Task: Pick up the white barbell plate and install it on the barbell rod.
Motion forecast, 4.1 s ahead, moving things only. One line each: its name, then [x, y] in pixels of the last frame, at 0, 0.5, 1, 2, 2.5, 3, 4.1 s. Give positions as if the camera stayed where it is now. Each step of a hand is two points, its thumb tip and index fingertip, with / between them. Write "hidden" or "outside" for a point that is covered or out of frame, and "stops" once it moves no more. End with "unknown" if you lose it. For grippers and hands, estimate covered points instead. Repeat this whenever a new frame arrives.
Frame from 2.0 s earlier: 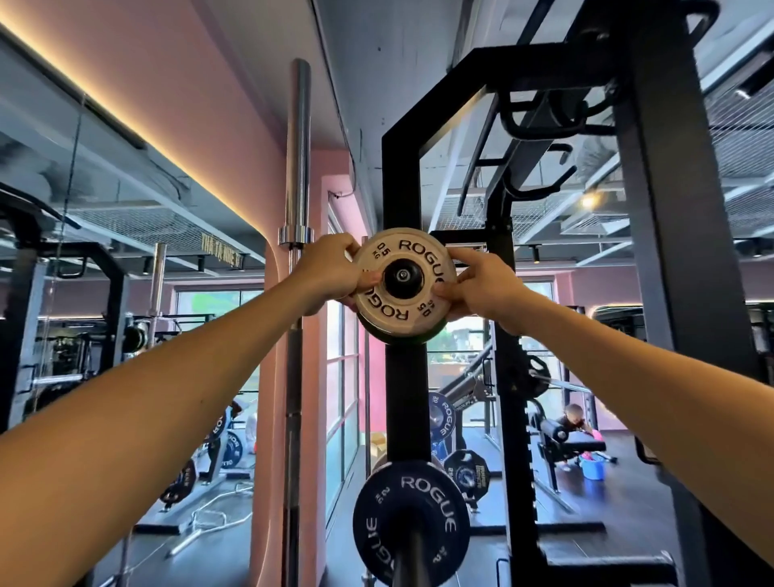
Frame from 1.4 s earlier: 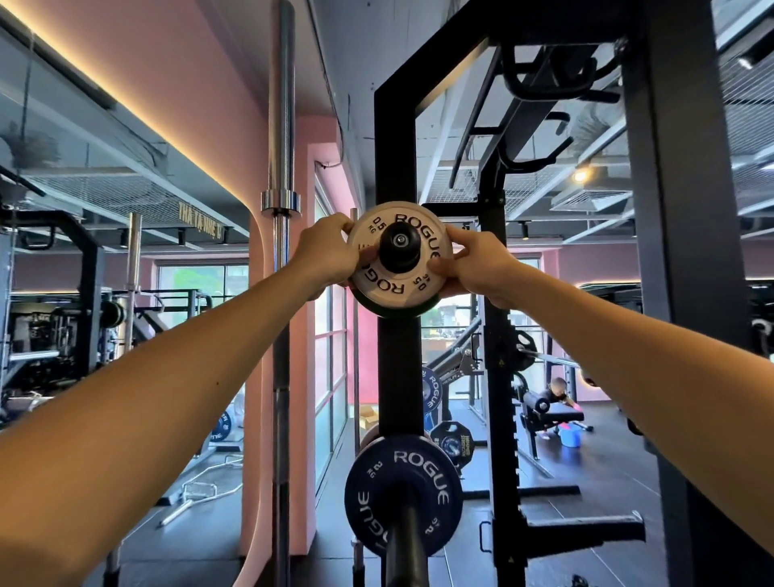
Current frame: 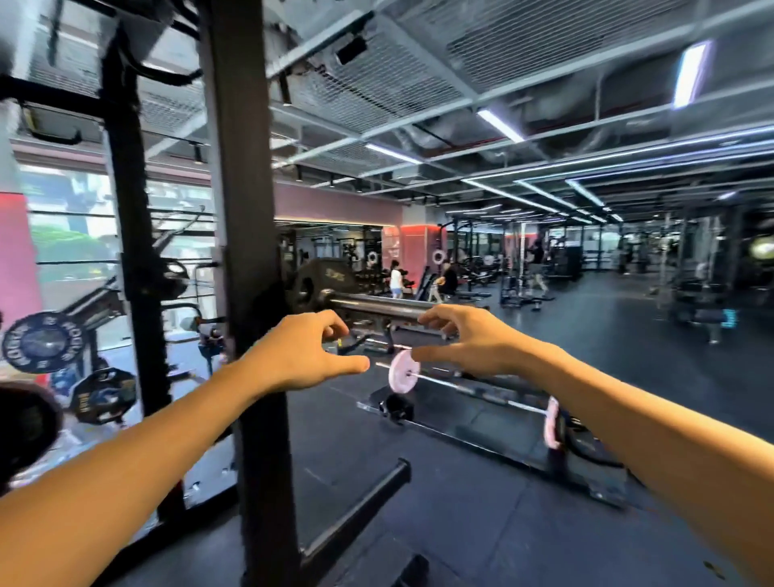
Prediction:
left hand: [372, 365]/[353, 338] [637, 342]/[608, 324] [595, 309]/[578, 300] [468, 285]/[456, 282] [406, 282]/[393, 281] [348, 287]/[336, 285] [249, 335]/[235, 339]
right hand: [411, 354]/[416, 323] [685, 335]/[675, 311] [635, 306]/[631, 293] [486, 287]/[482, 281] [416, 284]/[411, 279] [356, 288]/[348, 284] [252, 337]/[242, 337]

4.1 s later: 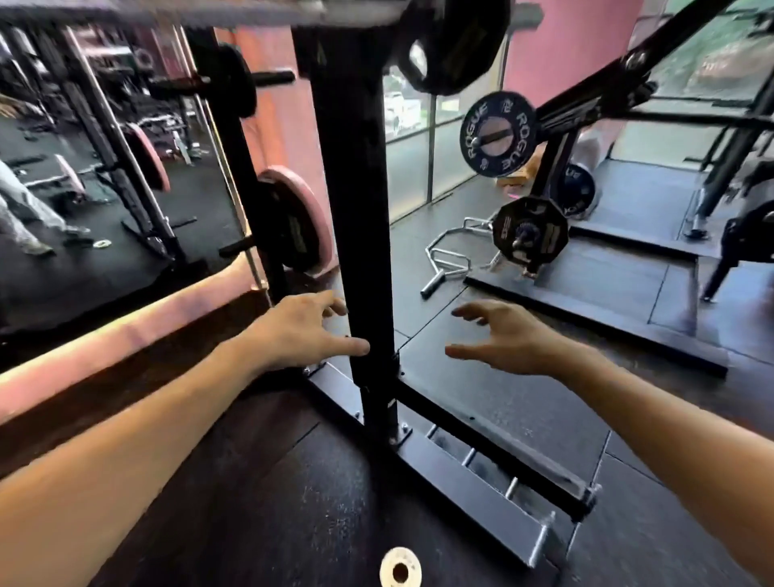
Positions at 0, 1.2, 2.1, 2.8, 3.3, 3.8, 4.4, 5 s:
small white Rogue barbell plate: [400, 570] [400, 567] [392, 523] [409, 377] [471, 48] outside outside outside
left hand: [377, 350]/[355, 319] [398, 569]/[383, 552] [388, 518]/[376, 504] [405, 360]/[390, 342] [453, 49]/outside outside outside outside
right hand: [443, 355]/[447, 320] [405, 566]/[412, 547] [396, 519]/[404, 504] [418, 364]/[436, 349] [492, 60]/outside outside outside outside

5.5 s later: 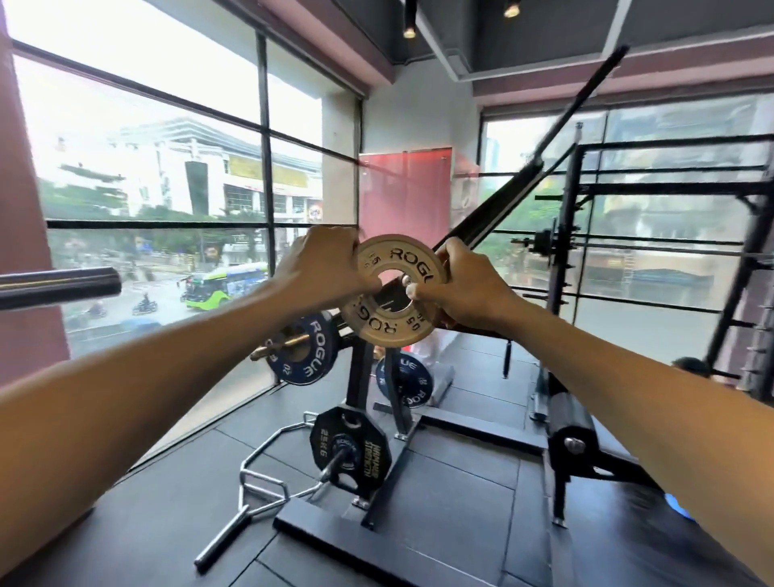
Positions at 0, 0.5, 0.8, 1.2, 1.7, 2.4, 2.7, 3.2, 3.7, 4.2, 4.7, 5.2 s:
small white Rogue barbell plate: [393, 290] [304, 254] [247, 250] [196, 236] [146, 231] [27, 217] outside outside outside outside outside outside
left hand: [379, 282]/[362, 265] [298, 245]/[282, 232] [244, 245]/[230, 235] [195, 232]/[183, 226] [145, 226]/[135, 220] [23, 213]/[8, 206] outside outside outside outside outside outside
right hand: [406, 289]/[431, 265] [315, 251]/[326, 237] [260, 249]/[270, 237] [206, 235]/[215, 226] [155, 229]/[162, 222] [33, 217]/[37, 210] outside outside outside outside outside outside

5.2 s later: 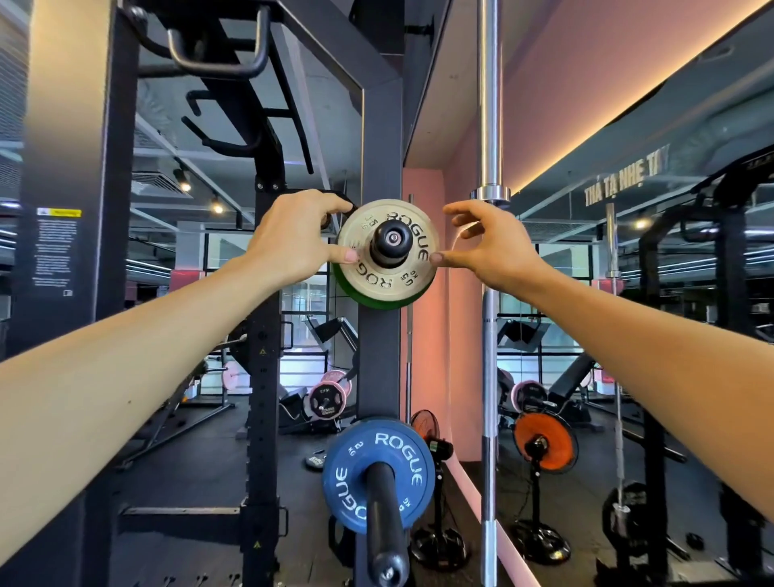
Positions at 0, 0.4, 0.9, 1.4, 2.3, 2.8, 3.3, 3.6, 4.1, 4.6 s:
small white Rogue barbell plate: [388, 251] [387, 253] [383, 266] [382, 269] [379, 268] [379, 268] hidden hidden hidden hidden
left hand: [363, 258]/[351, 204] [375, 274]/[374, 230] [369, 279]/[367, 259] [370, 281]/[372, 253] [279, 435]/[263, 400] outside unknown
right hand: [428, 260]/[445, 210] [410, 261]/[421, 212] [397, 277]/[408, 266] [395, 281]/[406, 264] [334, 445]/[341, 389] outside unknown

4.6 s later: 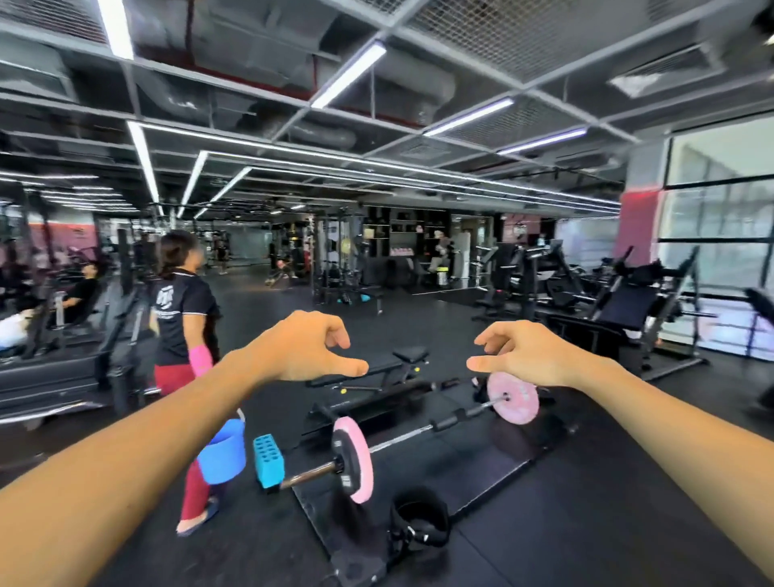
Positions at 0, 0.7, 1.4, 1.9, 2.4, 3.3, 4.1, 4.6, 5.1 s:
left hand: [369, 368]/[349, 352] [520, 301]/[516, 299] [610, 282]/[609, 278] [678, 274]/[680, 267] [752, 273]/[756, 266] outside outside outside outside
right hand: [465, 364]/[472, 349] [583, 313]/[596, 311] [652, 293]/[663, 292] [723, 282]/[733, 278] outside outside outside outside outside

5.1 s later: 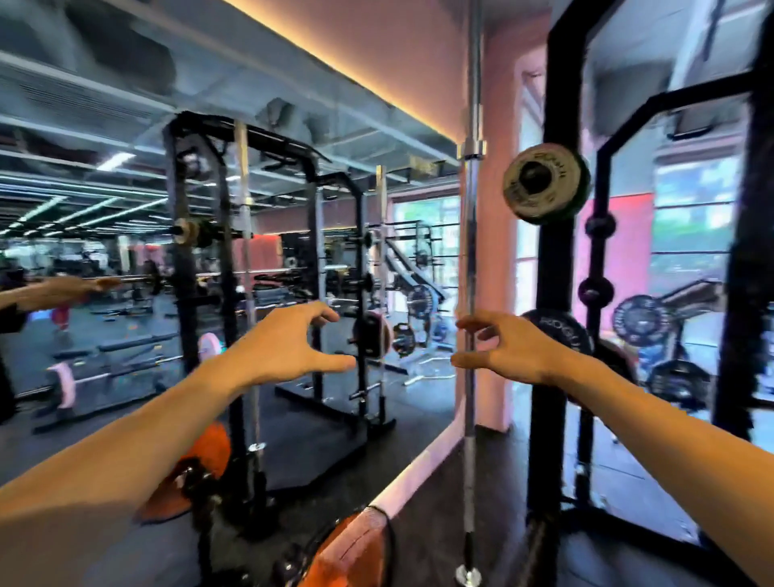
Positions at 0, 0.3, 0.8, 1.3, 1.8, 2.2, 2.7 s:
left hand: [358, 362]/[345, 320] [409, 325]/[407, 292] [473, 275]/[471, 240] [497, 206]/[494, 165] [522, 205]/[533, 166] [528, 211]/[537, 180] [531, 212]/[540, 182]
right hand: [451, 361]/[456, 326] [499, 333]/[513, 306] [556, 294]/[572, 268] [539, 197]/[554, 164] [557, 190]/[552, 169] [564, 204]/[557, 186] [563, 206]/[558, 188]

